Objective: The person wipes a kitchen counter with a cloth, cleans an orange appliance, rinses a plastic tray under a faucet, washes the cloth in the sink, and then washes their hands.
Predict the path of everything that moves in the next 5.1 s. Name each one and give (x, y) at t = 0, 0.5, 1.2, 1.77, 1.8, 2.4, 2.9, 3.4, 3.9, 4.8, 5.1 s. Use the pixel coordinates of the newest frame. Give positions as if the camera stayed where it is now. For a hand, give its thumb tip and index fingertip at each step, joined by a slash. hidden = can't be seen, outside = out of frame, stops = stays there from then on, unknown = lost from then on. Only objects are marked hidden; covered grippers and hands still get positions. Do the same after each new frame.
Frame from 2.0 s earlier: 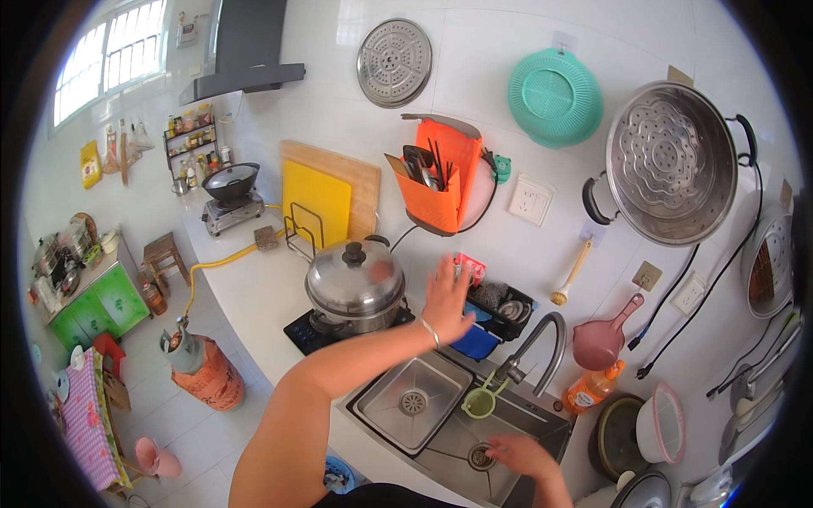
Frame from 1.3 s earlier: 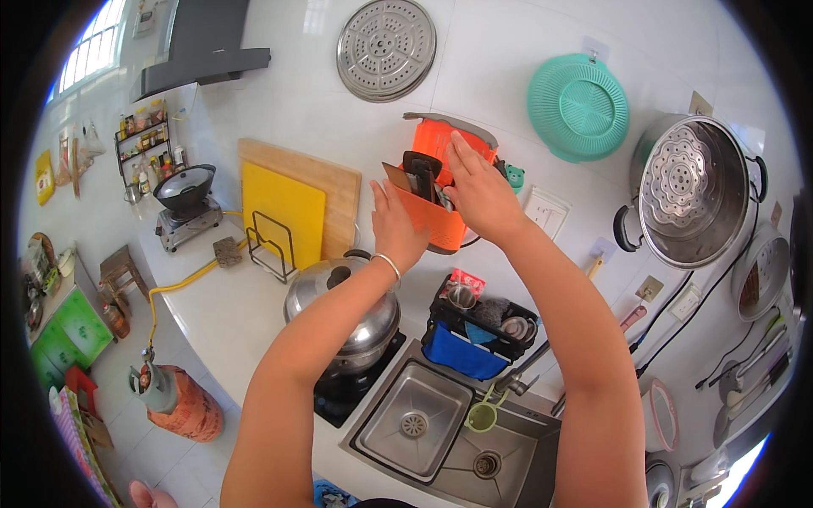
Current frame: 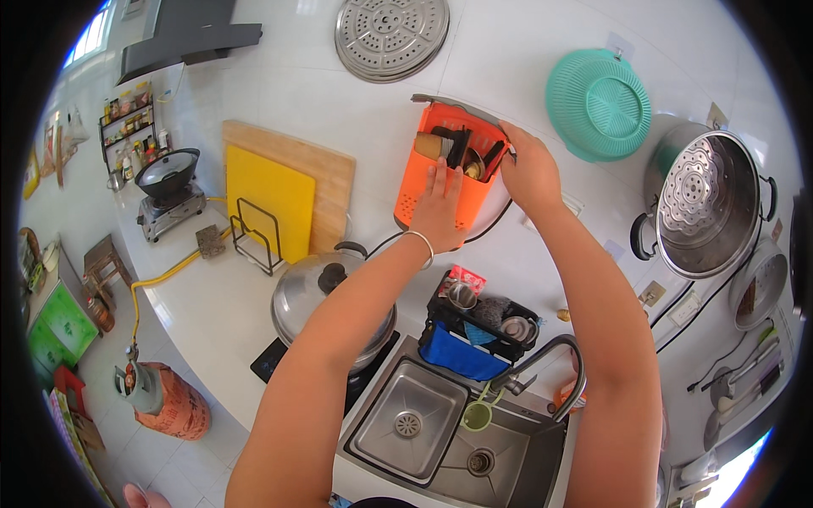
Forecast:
smoky translucent sterilizer lid: (462, 107) (458, 142) (458, 142) (458, 142) (458, 142) (458, 142) (456, 132) (443, 130) (456, 135) stops
left hand: (461, 223)/(458, 169) (433, 242)/(440, 196) (437, 211)/(453, 159) (435, 209)/(452, 163) (437, 210)/(453, 163) (456, 213)/(472, 174) (490, 178)/(493, 130) (503, 148)/(511, 104) (498, 160)/(497, 108) (498, 149)/(504, 130) (494, 147)/(501, 127)
right hand: (517, 153)/(507, 127) (486, 230)/(476, 214) (510, 326)/(510, 328) (461, 336)/(468, 337) (461, 341)/(468, 341) (466, 371)/(469, 375) (476, 376)/(478, 381) (467, 394)/(469, 395) (463, 385)/(464, 386) stops

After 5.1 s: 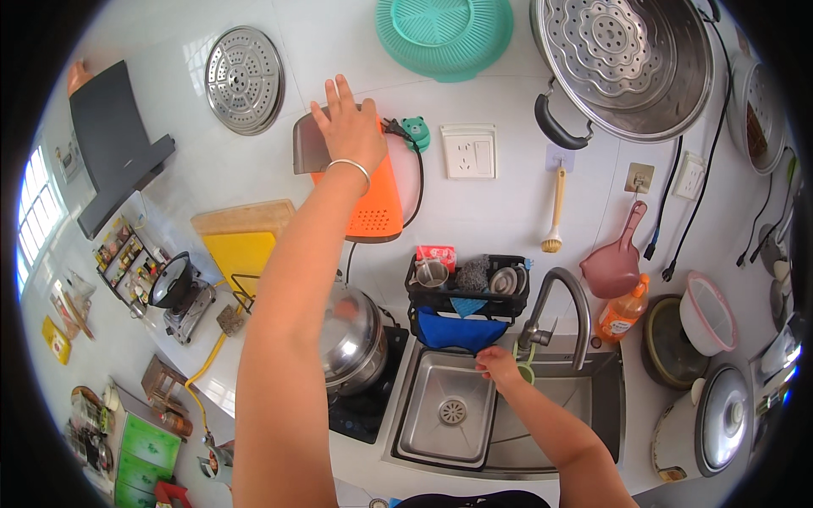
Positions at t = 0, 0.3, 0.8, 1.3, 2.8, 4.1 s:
blue and gray cloth: (460, 331) (461, 329) (432, 338) (355, 271) (317, 150) (321, 129)
left hand: (367, 126)/(365, 104) (371, 138)/(355, 102) (372, 200)/(356, 156) (352, 210)/(324, 166) (375, 220)/(340, 190) (395, 215)/(334, 188)
right hand: (477, 358)/(479, 355) (483, 352)/(488, 351) (475, 324)/(485, 328) (443, 261)/(435, 254) (325, 156)/(321, 148) (315, 141)/(327, 133)

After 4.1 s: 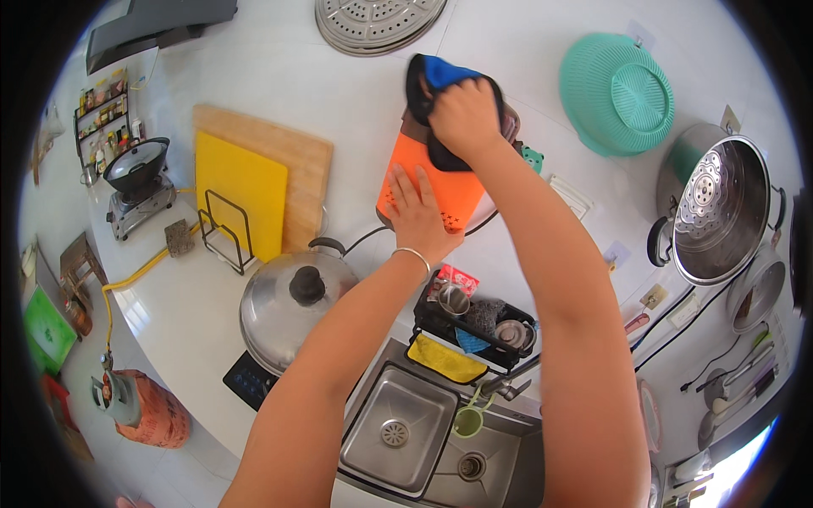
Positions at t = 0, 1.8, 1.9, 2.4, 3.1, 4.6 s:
blue and gray cloth: (447, 102) (442, 110) (454, 114) (474, 124) (421, 172) (458, 409)
left hand: (455, 227)/(416, 167) (453, 228)/(413, 172) (456, 227)/(415, 173) (457, 228)/(413, 172) (451, 236)/(438, 194) (425, 380)/(424, 375)
right hand: (432, 109)/(446, 109) (453, 86)/(456, 81) (471, 93)/(467, 79) (512, 144)/(497, 114) (432, 187)/(426, 175) (492, 422)/(494, 405)

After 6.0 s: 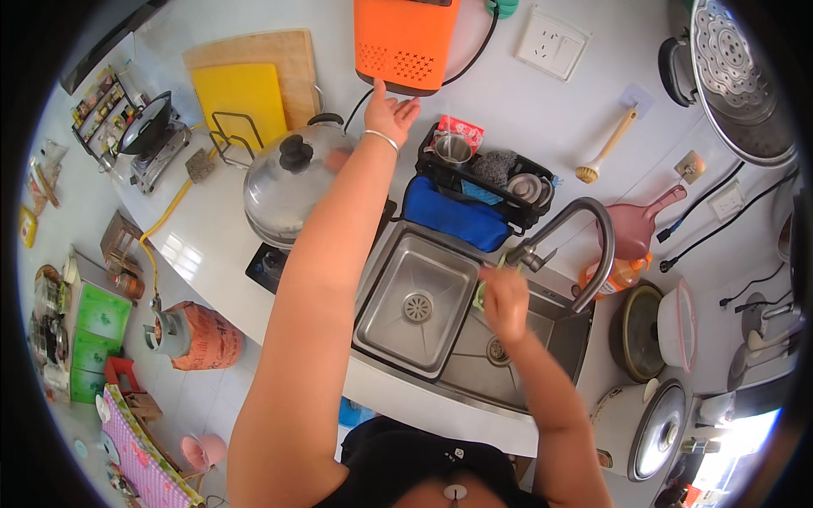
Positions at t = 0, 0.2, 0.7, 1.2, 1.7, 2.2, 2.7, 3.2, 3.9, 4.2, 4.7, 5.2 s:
gray plastic drip tray: (396, 86) (403, 88) (400, 88) (400, 88) (406, 89) (401, 107) (441, 236) (485, 266) (533, 350) (540, 343) (523, 336) (523, 352)
left hand: (384, 78)/(398, 101) (390, 60)/(404, 75) (387, 64)/(402, 78) (393, 69)/(404, 81) (400, 74)/(408, 80) (394, 99)/(406, 106) (419, 227)/(439, 228) (467, 264)/(476, 252) (529, 341)/(527, 345) (531, 338)/(528, 337) (514, 337)/(510, 331) (516, 341)/(513, 345)
right hand: (492, 285)/(486, 276) (482, 372)/(477, 367) (470, 403)/(470, 396) (476, 290)/(469, 275) (450, 86)/(417, 65) (447, 91)/(416, 72) (510, 259)/(497, 249) (501, 390)/(497, 384) (541, 261)/(542, 247) (554, 273)/(554, 252) (537, 297)/(538, 287) (521, 281)/(522, 274)

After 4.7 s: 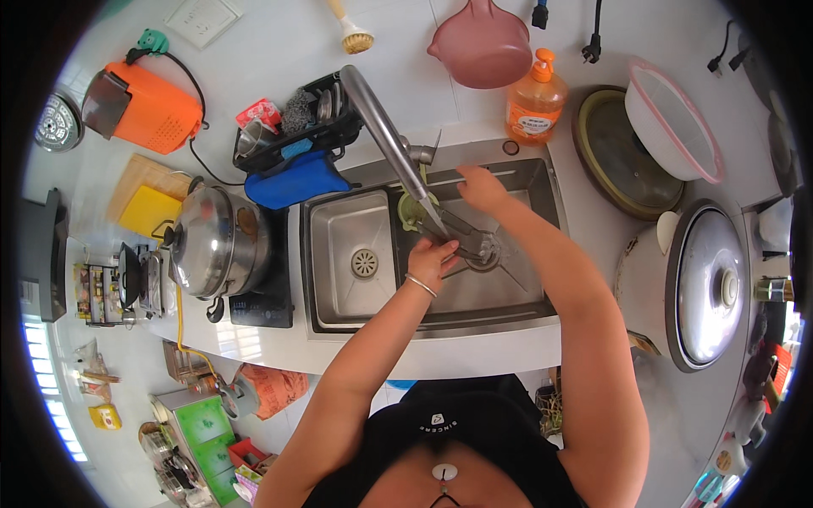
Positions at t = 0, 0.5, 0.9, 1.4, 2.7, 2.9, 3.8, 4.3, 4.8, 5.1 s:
gray plastic drip tray: (460, 237) (475, 252) (431, 243) (209, 195) (192, 140) stops
left hand: (455, 243)/(451, 238) (466, 243)/(467, 249) (434, 258)/(423, 243) (205, 195)/(217, 193) (187, 135)/(203, 132) (191, 132)/(209, 132) (223, 139)/(232, 141) (403, 340)/(401, 336) (413, 398)/(406, 391) (398, 432)/(395, 432)
right hand: (462, 184)/(460, 172) (442, 177)/(445, 167) (435, 144)/(432, 145) (484, 242)/(481, 241) (495, 314)/(497, 313) (496, 314)/(498, 313) (500, 312)/(504, 308) (495, 306)/(497, 303) (487, 304)/(488, 302) (491, 299)/(492, 297)

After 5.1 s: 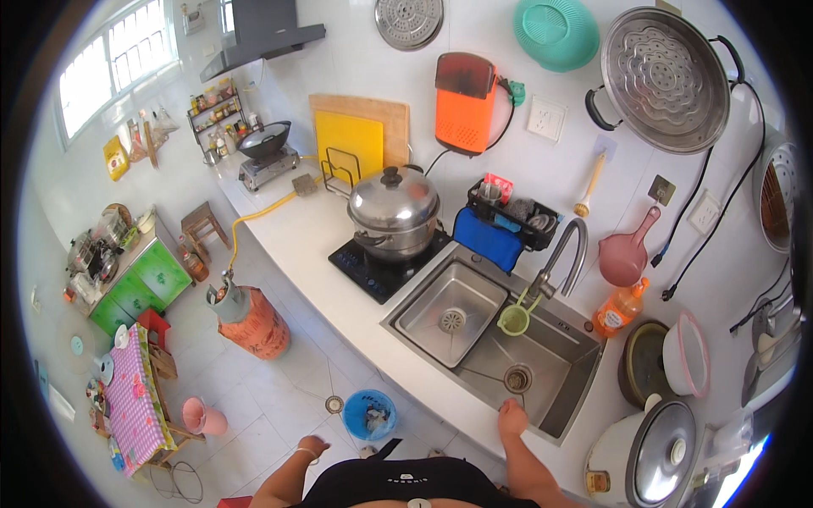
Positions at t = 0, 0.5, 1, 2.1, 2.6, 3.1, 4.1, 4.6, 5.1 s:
blue and gray cloth: (486, 239) (486, 239) (486, 239) (487, 186) (470, 129) (447, 115) (455, 147) (460, 122) (481, 123)
left hand: (332, 448)/(325, 447) (289, 480)/(286, 477) (294, 397)/(294, 400) (329, 294)/(304, 303) stops
right hand: (508, 406)/(509, 405) (511, 387)/(514, 386) (524, 277)/(528, 277) (489, 190)/(489, 185) (469, 145)/(473, 132) (443, 128)/(451, 121) (458, 161)/(464, 159) (459, 134)/(466, 132) (480, 136)/(487, 129)

